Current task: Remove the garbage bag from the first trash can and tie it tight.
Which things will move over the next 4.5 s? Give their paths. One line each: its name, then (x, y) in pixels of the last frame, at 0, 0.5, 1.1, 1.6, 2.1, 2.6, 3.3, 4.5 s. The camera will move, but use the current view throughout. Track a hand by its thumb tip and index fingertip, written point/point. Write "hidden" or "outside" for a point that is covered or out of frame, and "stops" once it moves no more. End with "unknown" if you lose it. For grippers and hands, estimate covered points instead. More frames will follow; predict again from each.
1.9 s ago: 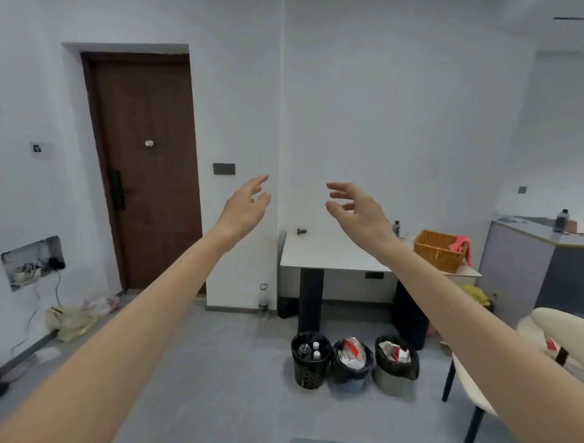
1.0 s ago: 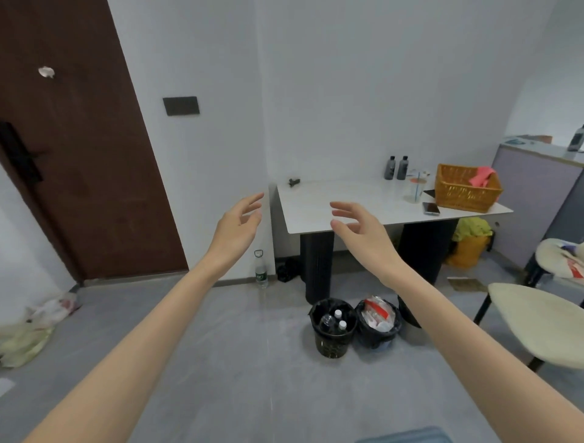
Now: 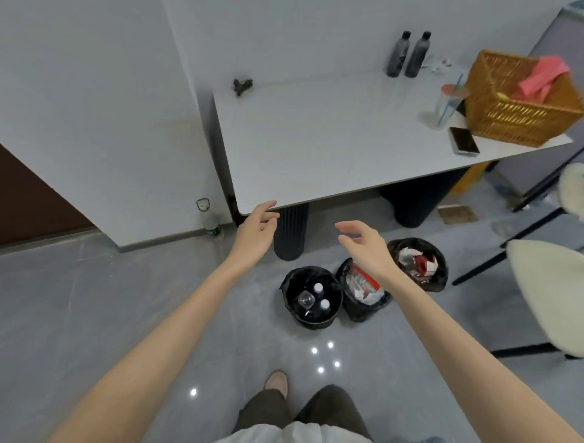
black garbage bag with bottles: (311, 295) (311, 295) (311, 295) (311, 295) (311, 295) (313, 296) (322, 314) (325, 323)
black trash can with gold rim: (311, 304) (311, 304) (311, 304) (311, 304) (311, 304) (313, 302) (324, 319) (332, 341)
left hand: (273, 217)/(276, 200) (297, 223)/(293, 213) (308, 277)/(305, 269) (299, 289)/(296, 280) (301, 313)/(298, 303) (300, 323)/(297, 315) (318, 345)/(321, 343) (316, 345)/(315, 345)
right hand: (341, 236)/(335, 224) (350, 232)/(342, 228) (341, 273)/(335, 269) (329, 284)/(324, 280) (328, 313)/(322, 310) (329, 322)/(321, 320) (341, 346)/(336, 343) (360, 336)/(358, 335)

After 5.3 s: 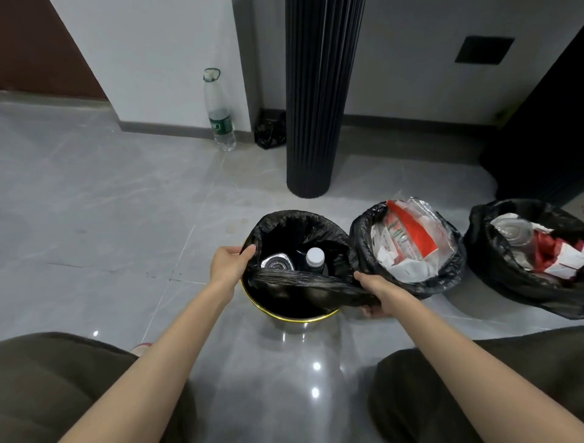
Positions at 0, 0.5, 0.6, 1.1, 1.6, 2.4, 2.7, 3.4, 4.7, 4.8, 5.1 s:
black garbage bag with bottles: (301, 259) (306, 259) (302, 270) (301, 273) (300, 272) (296, 278) (295, 275) (295, 264) (308, 269) (308, 269) (302, 265)
left hand: (254, 243)/(250, 257) (241, 241)/(245, 245) (241, 248)/(246, 252) (253, 251)/(235, 244) (237, 248)/(240, 245) (277, 261)/(267, 253) (273, 244)/(268, 244) (290, 279)/(267, 214) (329, 282)/(316, 243) (320, 270)/(312, 243) (307, 248)/(306, 241)
right hand: (352, 273)/(355, 289) (364, 246)/(355, 257) (346, 270)/(343, 280) (310, 228)/(324, 222) (319, 206)/(317, 213) (282, 268)/(286, 262) (291, 266)/(295, 264) (311, 256)/(303, 252) (322, 243)/(317, 241) (319, 240)/(317, 237) (343, 246)/(352, 242)

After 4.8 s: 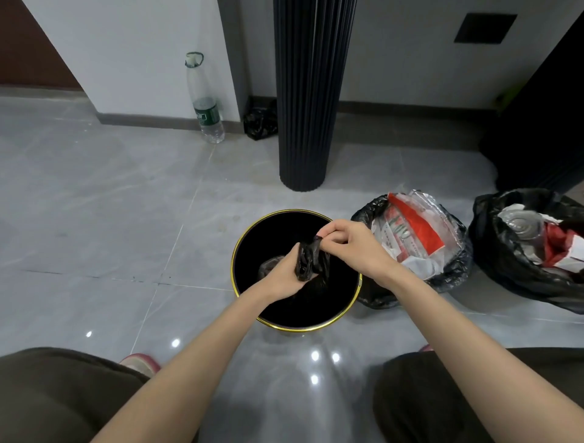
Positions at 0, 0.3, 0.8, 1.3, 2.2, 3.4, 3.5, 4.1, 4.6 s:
black garbage bag with bottles: (306, 272) (299, 267) (288, 251) (241, 186) (236, 316) (287, 329) (287, 325) (277, 337) (273, 334)
black trash can with gold rim: (297, 271) (297, 271) (298, 267) (289, 234) (288, 203) stops
left hand: (320, 275)/(309, 244) (304, 251)/(303, 242) (289, 193)/(296, 185) (219, 105)/(217, 93) (236, 248)/(251, 253) (253, 275)/(267, 287) (245, 273)/(258, 274) (221, 260)/(252, 285) (244, 321)/(237, 305)
right hand: (318, 244)/(315, 240) (344, 248)/(353, 243) (336, 295)/(331, 298) (309, 255)/(304, 258) (272, 279)/(256, 257) (357, 269)/(346, 262) (376, 266)/(364, 259) (267, 306)/(265, 263) (312, 345)/(300, 342)

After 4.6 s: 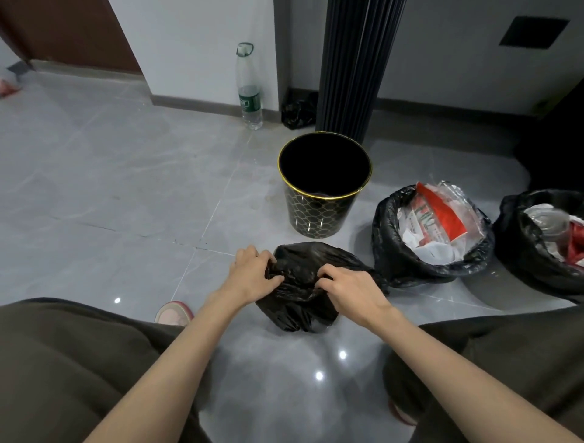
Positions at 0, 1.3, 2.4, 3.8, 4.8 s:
black garbage bag with bottles: (303, 288) (310, 283) (317, 279) (323, 281) (323, 282)
left hand: (280, 273)/(274, 260) (266, 225)/(271, 244) (283, 245)/(291, 246) (282, 258)/(297, 258) (282, 260)/(278, 276)
right hand: (337, 301)/(326, 297) (255, 287)/(280, 233) (291, 271)/(286, 271) (298, 278)/(304, 283) (296, 279)/(299, 286)

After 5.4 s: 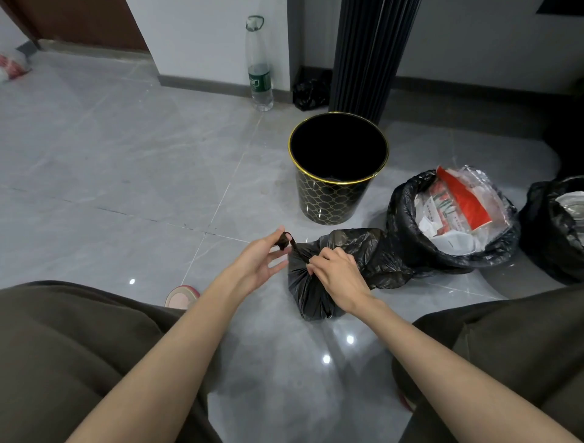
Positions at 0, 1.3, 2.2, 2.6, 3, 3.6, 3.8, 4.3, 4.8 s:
black garbage bag with bottles: (336, 271) (332, 272) (339, 283) stops
left hand: (286, 227)/(292, 235) (307, 224)/(319, 234) (382, 264)/(372, 262) (364, 256)/(362, 268) (362, 257)/(361, 272) (359, 252)/(362, 264) (361, 253)/(363, 261) (366, 259)/(368, 268) (361, 256)/(365, 263)
right hand: (309, 264)/(311, 271) (365, 280)/(355, 240) (379, 243)/(370, 240) (413, 249)/(409, 248) (394, 249)/(392, 249) (381, 243)/(370, 244) (379, 248)/(378, 256) (378, 239)/(373, 248) (376, 235)/(385, 255)

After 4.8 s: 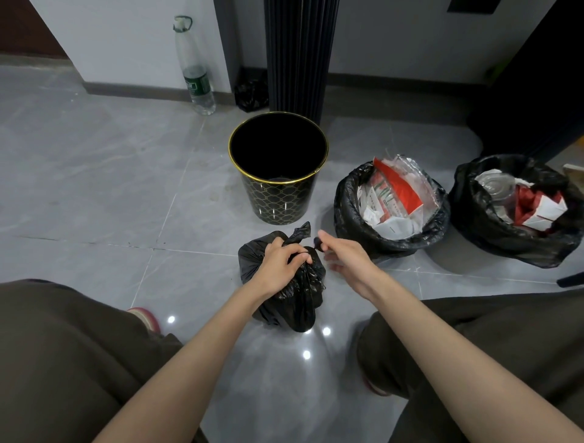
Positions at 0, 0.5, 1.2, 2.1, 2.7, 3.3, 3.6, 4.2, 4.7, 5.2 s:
black garbage bag with bottles: (285, 285) (291, 288) (291, 287) (295, 288) (296, 287) (295, 287) (292, 287) (293, 291) (295, 291) (294, 287)
left hand: (306, 253)/(312, 260) (290, 248)/(302, 253) (270, 237)/(280, 240) (293, 245)/(290, 244) (296, 241)/(292, 238) (304, 247)/(290, 246) (298, 250)/(295, 252) (289, 265)/(296, 258) (293, 261)/(292, 260) (271, 261)/(271, 262)
right hand: (317, 231)/(325, 250) (321, 239)/(315, 229) (314, 236)/(313, 243) (311, 241)/(308, 242) (301, 245)/(295, 242) (306, 236)/(301, 238) (308, 235)/(299, 240) (302, 249)/(296, 254) (300, 250)/(293, 255) (328, 250)/(315, 255)

